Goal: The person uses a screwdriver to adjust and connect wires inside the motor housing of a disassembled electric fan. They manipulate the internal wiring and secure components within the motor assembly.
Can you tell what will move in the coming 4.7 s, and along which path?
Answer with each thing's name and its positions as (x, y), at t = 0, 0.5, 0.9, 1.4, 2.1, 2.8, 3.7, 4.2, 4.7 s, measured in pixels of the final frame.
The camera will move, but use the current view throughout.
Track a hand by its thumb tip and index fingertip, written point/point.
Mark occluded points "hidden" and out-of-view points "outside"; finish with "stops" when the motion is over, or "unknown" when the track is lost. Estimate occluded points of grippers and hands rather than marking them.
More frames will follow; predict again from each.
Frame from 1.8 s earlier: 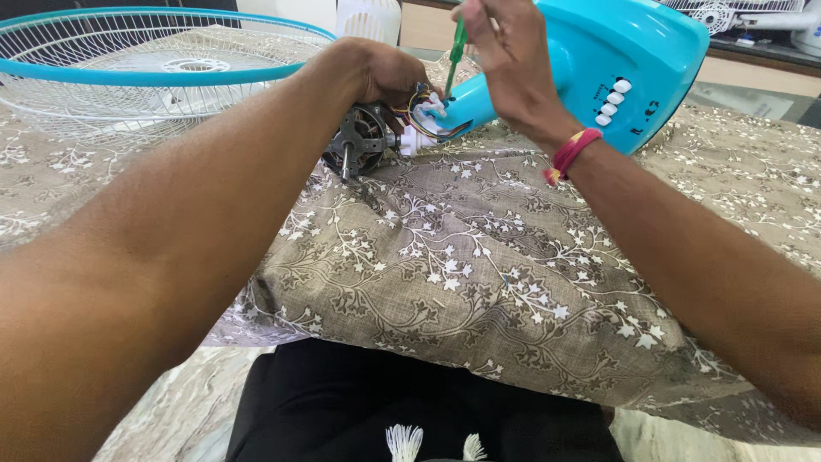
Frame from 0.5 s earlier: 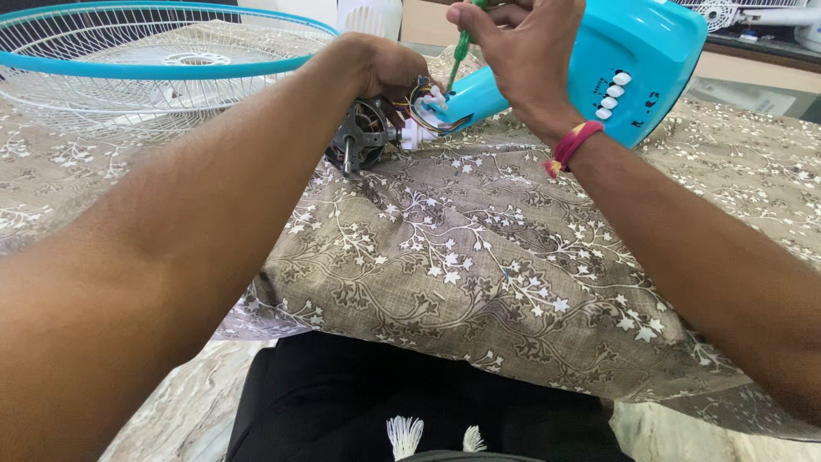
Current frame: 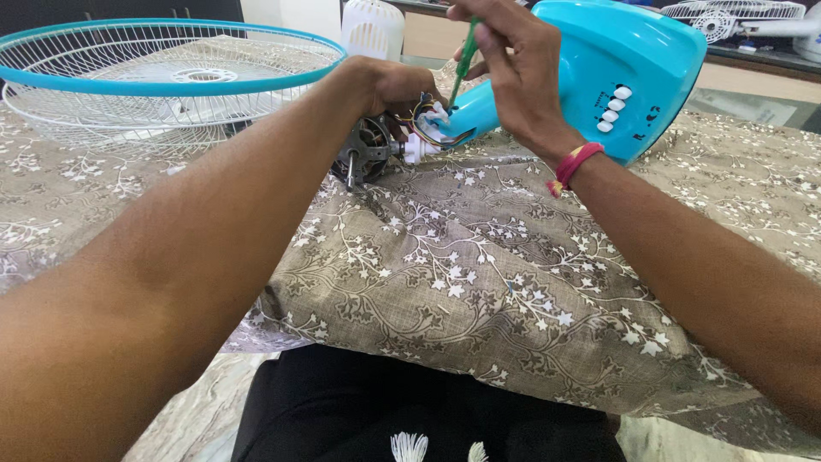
green screwdriver: (464, 62) (472, 66) (469, 75) (469, 79) (461, 72) (459, 75) (460, 69) (460, 73) (454, 68)
metal fan motor: (364, 146) (366, 149) (369, 154) (344, 131) (345, 141) stops
left hand: (440, 100)/(440, 119) (461, 133)/(444, 137) (456, 154)/(431, 149) (457, 164)/(424, 154) (442, 170)/(439, 138) (444, 173)/(439, 144) (450, 167)/(440, 134) (449, 171)/(438, 139) (447, 163)/(440, 136)
right hand: (473, 25)/(451, 2) (454, 28)/(473, 13) (475, 17)/(481, 35) (471, 25)/(458, 13) (453, 65)/(448, 4) (441, 69)/(450, 18) (464, 55)/(442, 10) (446, 62)/(450, 27) (429, 65)/(442, 12)

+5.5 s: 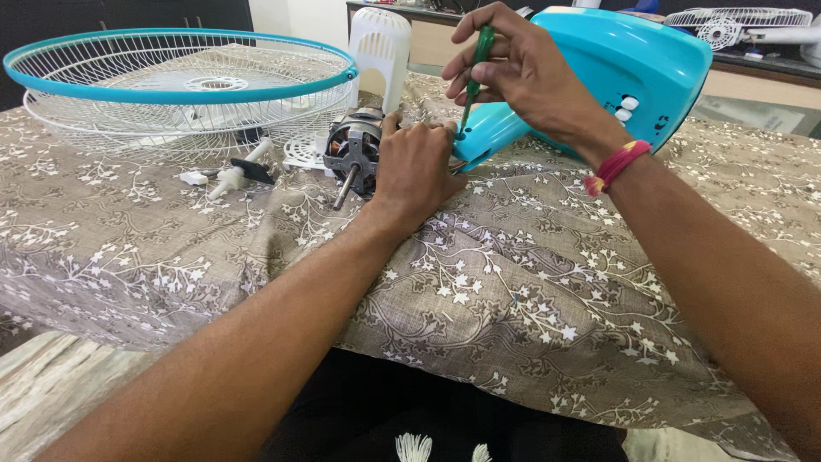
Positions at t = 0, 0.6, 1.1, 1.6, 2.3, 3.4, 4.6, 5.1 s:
green screwdriver: (473, 83) (466, 83) (464, 103) (539, 56) hidden (602, 66) (459, 78) (453, 84)
turquoise fan base: (613, 80) (613, 80) (613, 80) (613, 80) (605, 91) (666, 117) (673, 116) (673, 116)
left hand: (461, 177)/(449, 141) (459, 170)/(449, 145) (461, 178)/(447, 145) (443, 174)/(441, 138) (473, 170)/(435, 130) (481, 179)/(440, 128) (435, 169)/(439, 133) (446, 167)/(444, 131)
right hand: (476, 68)/(457, 40) (457, 64)/(456, 43) (471, 38)/(459, 43) (505, 77)/(482, 54) (509, 163)/(491, 99) (514, 168)/(523, 121) outside/(481, 32) outside/(459, 46)

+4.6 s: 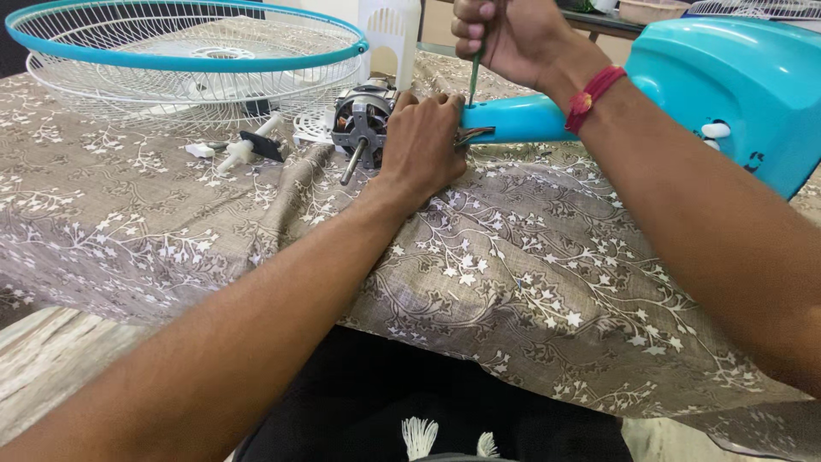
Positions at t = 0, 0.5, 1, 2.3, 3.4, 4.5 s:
green screwdriver: (477, 58) (472, 62) (472, 78) (458, 49) (477, 43) (508, 58)
left hand: (447, 152)/(453, 114) (459, 150)/(459, 112) (460, 154)/(453, 118) (457, 154)/(457, 116) (463, 155)/(458, 116) (462, 175)/(458, 106)
right hand: outside/(503, 9) outside/(481, 22) outside/(475, 16) (457, 46)/(448, 26) (474, 10)/(464, 2) (509, 31)/(516, 11)

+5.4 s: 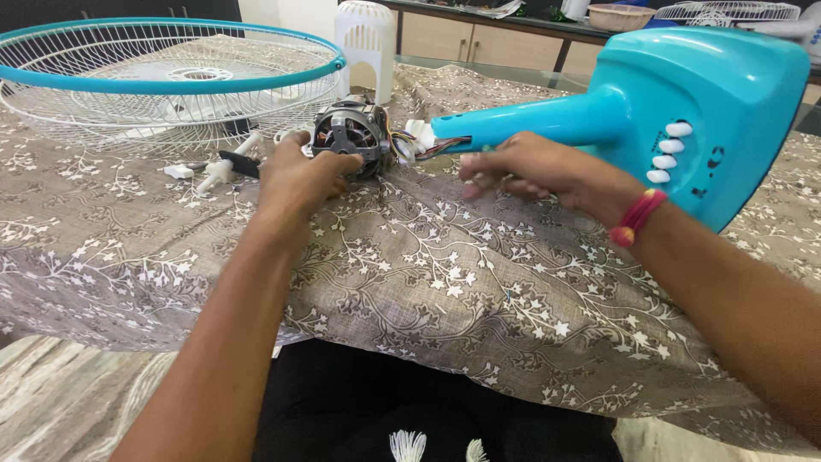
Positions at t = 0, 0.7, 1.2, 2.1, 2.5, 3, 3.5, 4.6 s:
green screwdriver: hidden (577, 189) (526, 190) stops
turquoise fan base: (667, 121) (651, 94) (656, 100) stops
metal fan motor: (353, 136) (417, 136) (414, 132) hidden hidden hidden hidden hidden
bundle of thin wires: (418, 148) (418, 148) (418, 148) (463, 141) (464, 143) stops
left hand: (357, 165)/(319, 140) (433, 159)/(368, 139) (460, 185)/(459, 192) (456, 125)/(455, 121) (455, 120)/(455, 119) (462, 145)/(465, 135) stops
right hand: (462, 160)/(467, 183) (540, 100)/(521, 145) (496, 188)/(504, 183) (471, 137)/(471, 131) (479, 144)/(473, 137) (484, 148)/(480, 142) (481, 138)/(480, 137) (476, 150)/(482, 132)

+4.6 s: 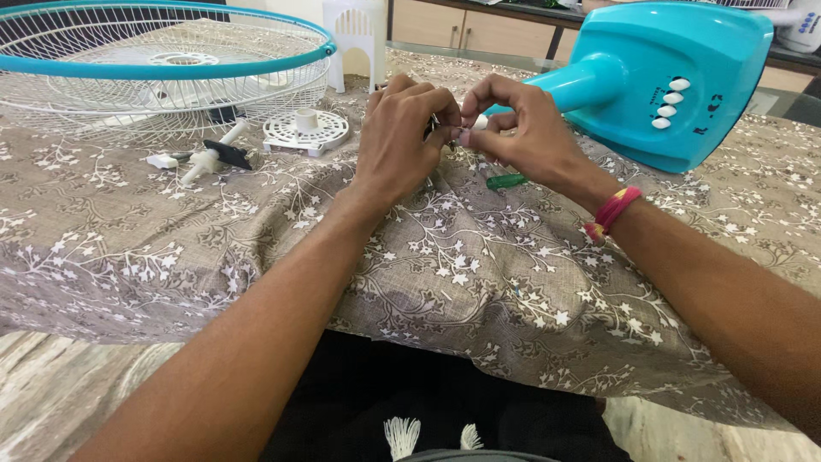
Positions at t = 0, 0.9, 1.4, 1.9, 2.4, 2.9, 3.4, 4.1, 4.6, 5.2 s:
bundle of thin wires: (458, 131) (459, 121) (464, 115) (469, 114) (468, 114) (456, 115) (459, 116) (458, 115) (458, 118) (460, 123)
left hand: (449, 128)/(450, 122) (445, 113)/(442, 97) (463, 111)/(457, 103) (465, 115)/(459, 109) (463, 110)/(456, 104) (458, 98)/(452, 88) (453, 82)/(449, 94) (447, 99)/(445, 88) (456, 103)/(454, 94) (455, 112)/(447, 80)
right hand: (465, 138)/(471, 119) (478, 109)/(475, 106) (479, 101)/(475, 104) (485, 98)/(480, 105) (478, 101)/(482, 102) (462, 107)/(470, 104) (471, 93)/(482, 95) (473, 106)/(474, 98) (466, 106)/(487, 85) (467, 116)/(475, 101)

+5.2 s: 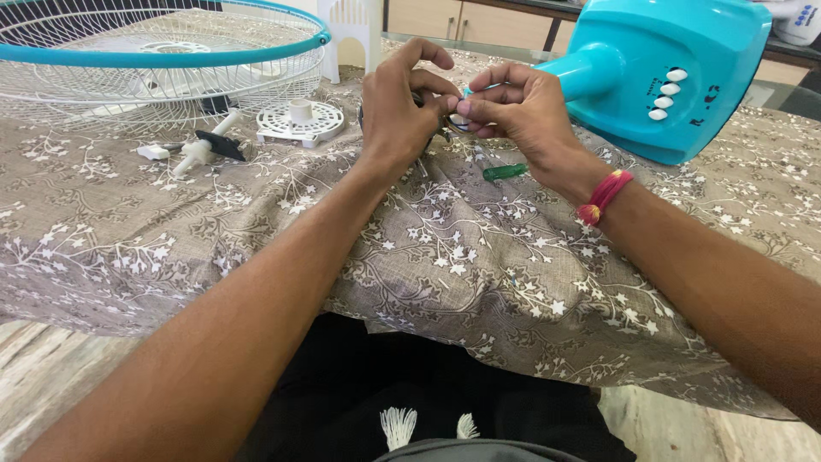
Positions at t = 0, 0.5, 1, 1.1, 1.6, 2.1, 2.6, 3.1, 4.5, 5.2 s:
left hand: (453, 101)/(445, 67) (454, 106)/(456, 71) (455, 108)/(452, 67) (453, 104)/(451, 65) (451, 103)/(450, 65) (454, 109)/(455, 73) (459, 122)/(454, 119) (452, 111)/(452, 116) (462, 114)/(453, 111) (454, 117)/(455, 117)
right hand: (465, 105)/(474, 90) (469, 108)/(470, 99) (474, 98)/(469, 98) (474, 97)/(469, 100) (464, 101)/(468, 101) (470, 102)/(472, 108) (477, 108)/(476, 125) (480, 108)/(473, 124) (462, 116)/(468, 104) (477, 113)/(475, 120)

